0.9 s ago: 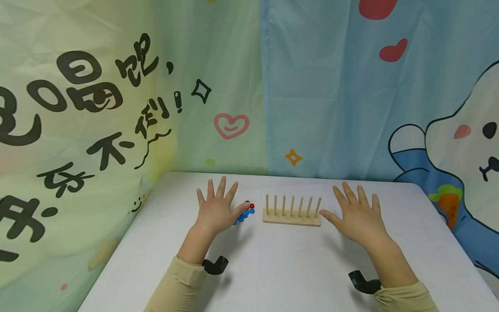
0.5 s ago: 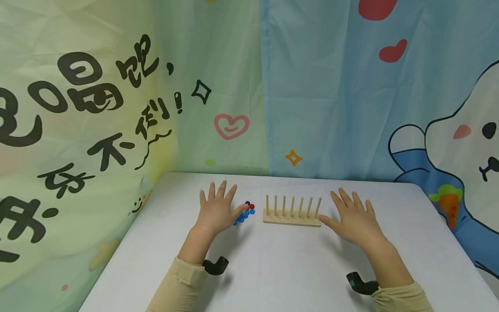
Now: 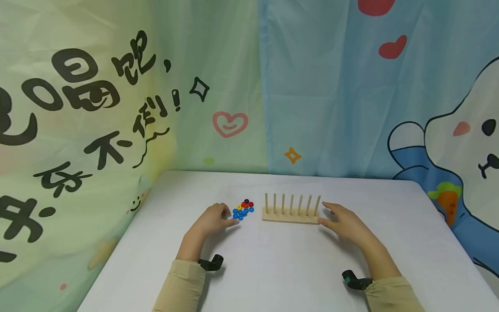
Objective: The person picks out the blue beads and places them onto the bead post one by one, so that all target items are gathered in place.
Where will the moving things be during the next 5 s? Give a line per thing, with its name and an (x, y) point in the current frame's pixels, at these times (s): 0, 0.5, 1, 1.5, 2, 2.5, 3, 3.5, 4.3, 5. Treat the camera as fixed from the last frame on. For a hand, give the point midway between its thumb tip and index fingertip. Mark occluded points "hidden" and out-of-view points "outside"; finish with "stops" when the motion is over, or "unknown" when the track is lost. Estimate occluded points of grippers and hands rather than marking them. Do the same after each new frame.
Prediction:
blue bead: hidden (234, 220) (232, 218) (232, 207) (249, 192) (267, 191) (268, 197) (268, 205) (267, 211) (267, 211)
left hand: (241, 217) (240, 219) (239, 218) (239, 207) (256, 193) (274, 191) (274, 197) (274, 204) (273, 209) (249, 202)

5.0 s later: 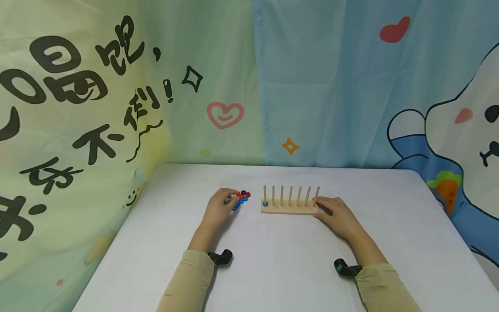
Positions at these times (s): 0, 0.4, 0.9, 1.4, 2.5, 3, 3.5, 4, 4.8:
blue bead: (231, 203) (231, 203) (229, 202) (229, 201) (242, 181) (259, 182) (264, 184) (265, 189) (265, 200)
left hand: (246, 195) (234, 198) (236, 200) (237, 200) (250, 181) (266, 182) (270, 184) (271, 189) (271, 199)

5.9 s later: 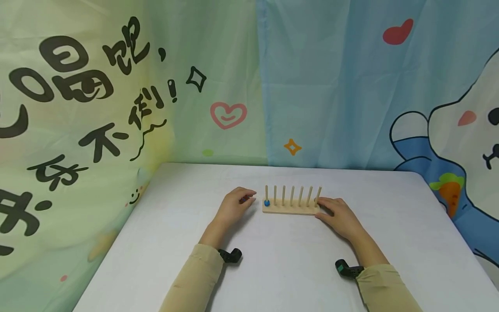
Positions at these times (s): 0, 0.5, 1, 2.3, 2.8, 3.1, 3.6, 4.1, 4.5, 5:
blue bead: hidden (232, 206) (232, 207) (239, 188) (254, 182) (264, 183) (267, 186) (266, 193) (267, 199) (268, 200)
left hand: (261, 195) (241, 204) (239, 206) (246, 188) (262, 183) (270, 182) (273, 185) (273, 191) (273, 197) (273, 199)

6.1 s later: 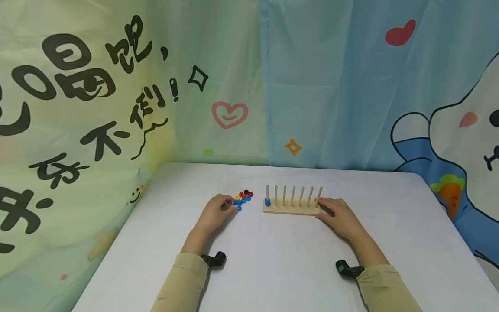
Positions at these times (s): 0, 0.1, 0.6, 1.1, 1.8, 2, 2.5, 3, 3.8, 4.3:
blue bead: (239, 208) (239, 208) (239, 208) (238, 208) (240, 201) (243, 196) (260, 184) (267, 184) (267, 194) (268, 199)
left hand: (243, 203) (242, 205) (245, 207) (245, 207) (247, 201) (250, 195) (266, 185) (273, 185) (273, 193) (273, 197)

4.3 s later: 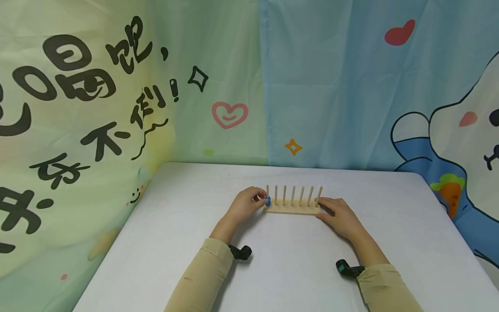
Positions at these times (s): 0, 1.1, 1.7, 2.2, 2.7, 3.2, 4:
blue bead: (235, 202) (235, 202) (235, 201) (235, 200) (239, 192) (253, 181) (268, 186)
left hand: (273, 197) (243, 200) (242, 201) (242, 200) (246, 192) (259, 183) (274, 186)

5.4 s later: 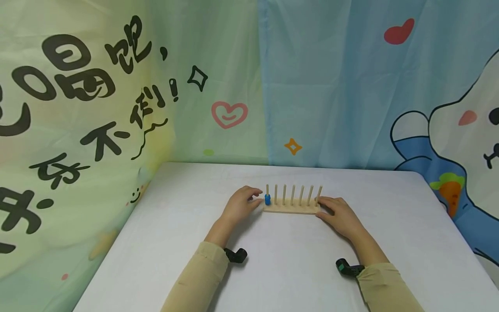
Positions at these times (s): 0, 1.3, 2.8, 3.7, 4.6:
blue bead: hidden (238, 202) (254, 184) (267, 185) (267, 194)
left hand: (268, 195) (244, 201) (261, 185) (273, 185) (273, 194)

